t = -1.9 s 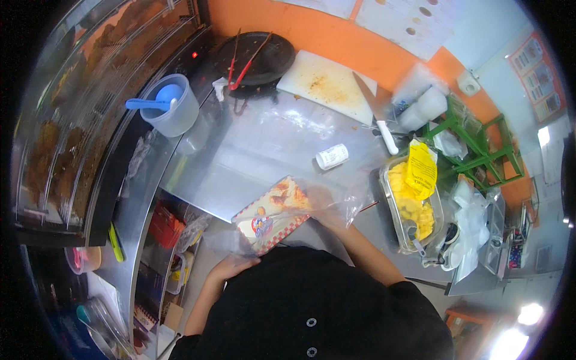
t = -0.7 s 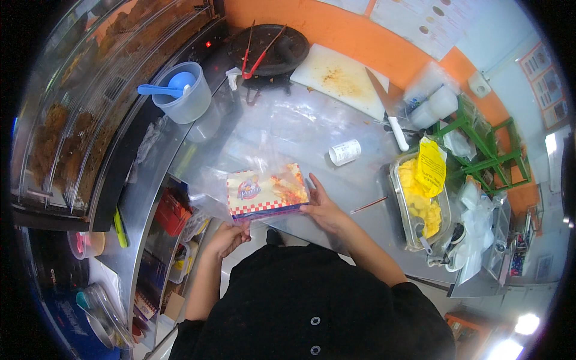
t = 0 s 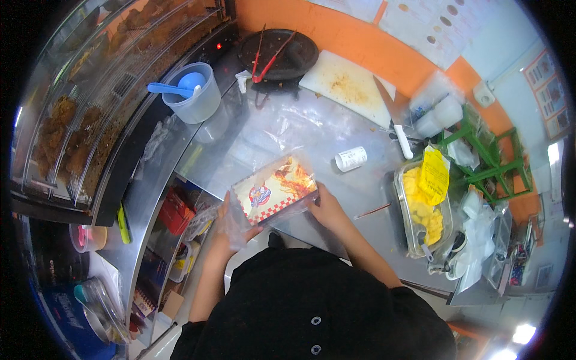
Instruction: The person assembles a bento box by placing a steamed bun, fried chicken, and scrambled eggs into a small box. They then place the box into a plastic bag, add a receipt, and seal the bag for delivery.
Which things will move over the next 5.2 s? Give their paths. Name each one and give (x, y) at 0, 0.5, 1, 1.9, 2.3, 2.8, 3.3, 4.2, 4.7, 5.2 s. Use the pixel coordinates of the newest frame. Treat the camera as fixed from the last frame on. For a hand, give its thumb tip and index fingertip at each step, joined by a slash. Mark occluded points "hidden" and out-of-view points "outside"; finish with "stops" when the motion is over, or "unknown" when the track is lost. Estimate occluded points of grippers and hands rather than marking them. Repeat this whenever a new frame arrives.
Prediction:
printed cardboard food box: (275, 190) (266, 193) (270, 192) (279, 215) (276, 201) (292, 193) (300, 224) (288, 209) (275, 175) (272, 162)
clear plastic bag: (267, 192) (270, 187) (278, 184) (288, 201) (286, 192) (280, 188) (283, 224) (276, 192) (260, 169) (257, 164)
white paper receipt: (351, 159) (351, 159) (351, 159) (351, 159) (351, 159) (351, 159) (351, 159) (351, 159) (354, 156) (322, 181)
left hand: (262, 229)/(237, 195) (210, 195)/(214, 193) (201, 199)/(198, 189) (326, 168)/(340, 152) (267, 229)/(261, 175) (262, 173)/(270, 176) (295, 206)/(272, 214) (273, 155)/(256, 160) (261, 150)/(242, 160) (254, 150)/(237, 162)
right hand: (307, 202)/(314, 182) (321, 142)/(319, 131) (373, 157)/(379, 130) (274, 212)/(269, 189) (283, 181)/(279, 183) (294, 163)/(284, 147) (294, 202)/(275, 203) (328, 178)/(293, 180) (352, 163)/(373, 143) (327, 185)/(322, 178)

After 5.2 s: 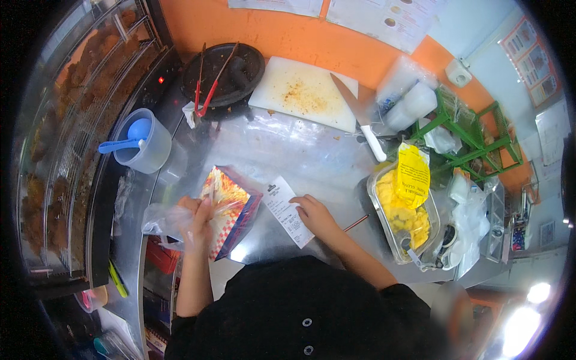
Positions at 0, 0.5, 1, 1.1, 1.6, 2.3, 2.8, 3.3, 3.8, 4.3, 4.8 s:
printed cardboard food box: (229, 209) (251, 206) (254, 204) (254, 204) (253, 202) (256, 203) (254, 198) stops
clear plastic bag: (214, 214) (253, 200) (260, 200) (261, 200) (259, 208) (246, 192) (258, 204) (258, 207) (250, 217) (254, 219) (254, 220)
white paper receipt: (288, 211) (291, 228) stops
left hand: (207, 201)/(195, 216) (271, 193)/(268, 176) (272, 202)/(264, 177) (267, 205)/(265, 184) (255, 209)/(257, 192) (254, 197)/(249, 195) (252, 203)/(252, 190) (257, 208)/(255, 192) (243, 205)/(243, 185) (249, 209)/(250, 199) (254, 209)/(254, 198)
right hand: (296, 210)/(290, 203) (341, 156)/(342, 147) (349, 141)/(350, 137) (350, 141)/(350, 137) (353, 128)/(354, 124) (271, 194)/(272, 189) (263, 180)/(264, 178) (261, 191)/(261, 185) (257, 200)/(256, 198) (262, 197)/(265, 192) (260, 197)/(261, 193)

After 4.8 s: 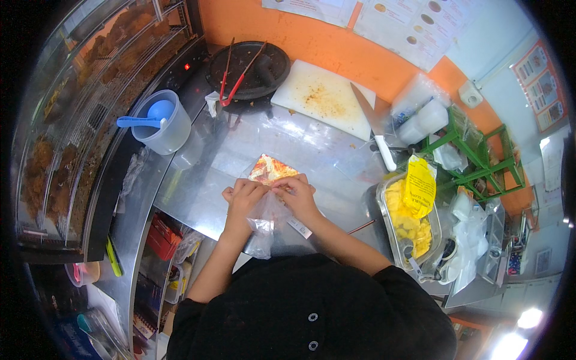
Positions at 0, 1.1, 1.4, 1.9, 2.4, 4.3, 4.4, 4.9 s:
clear plastic bag: (266, 211) (278, 200) (272, 203) stops
white paper receipt: (301, 226) (301, 226) (311, 223) (423, 293) (433, 315) (442, 313) (443, 313) (435, 313)
left hand: (267, 201)/(269, 190) (267, 198)/(265, 195) (277, 251)/(279, 246) (386, 269)/(390, 249) (403, 299)/(414, 286) (428, 278)/(419, 285) (429, 278)/(420, 283) (423, 282)/(415, 282)
right hand: (274, 190)/(275, 187) (303, 176)/(309, 164) (314, 206)/(313, 196) (380, 288)/(379, 284) (433, 267)/(429, 263) (409, 319)/(409, 319) stops

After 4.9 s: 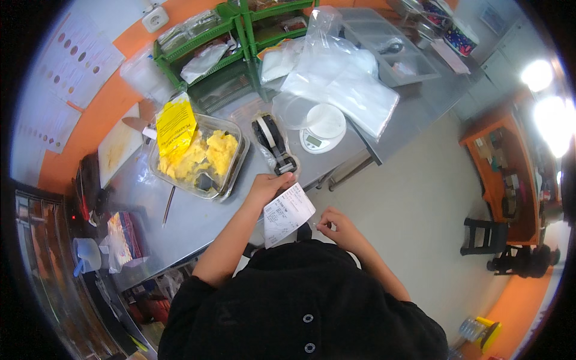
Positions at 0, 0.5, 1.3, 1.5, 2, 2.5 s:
clear plastic bag: (121, 244) (121, 244) (121, 244) (121, 244) (141, 232) (140, 237)
white paper receipt: (287, 214) (278, 223) (132, 282) (123, 260) (130, 255) (138, 253)
left hand: (291, 175)/(292, 181) (271, 191)/(279, 184) (133, 289)/(135, 287) (123, 262)/(125, 261) (130, 252)/(132, 255) (130, 253)/(130, 249)
right hand: (318, 228)/(321, 227) (312, 209)/(317, 214) (145, 273)/(146, 270) (138, 252)/(139, 248) (155, 239)/(156, 235) (155, 238)/(151, 228)

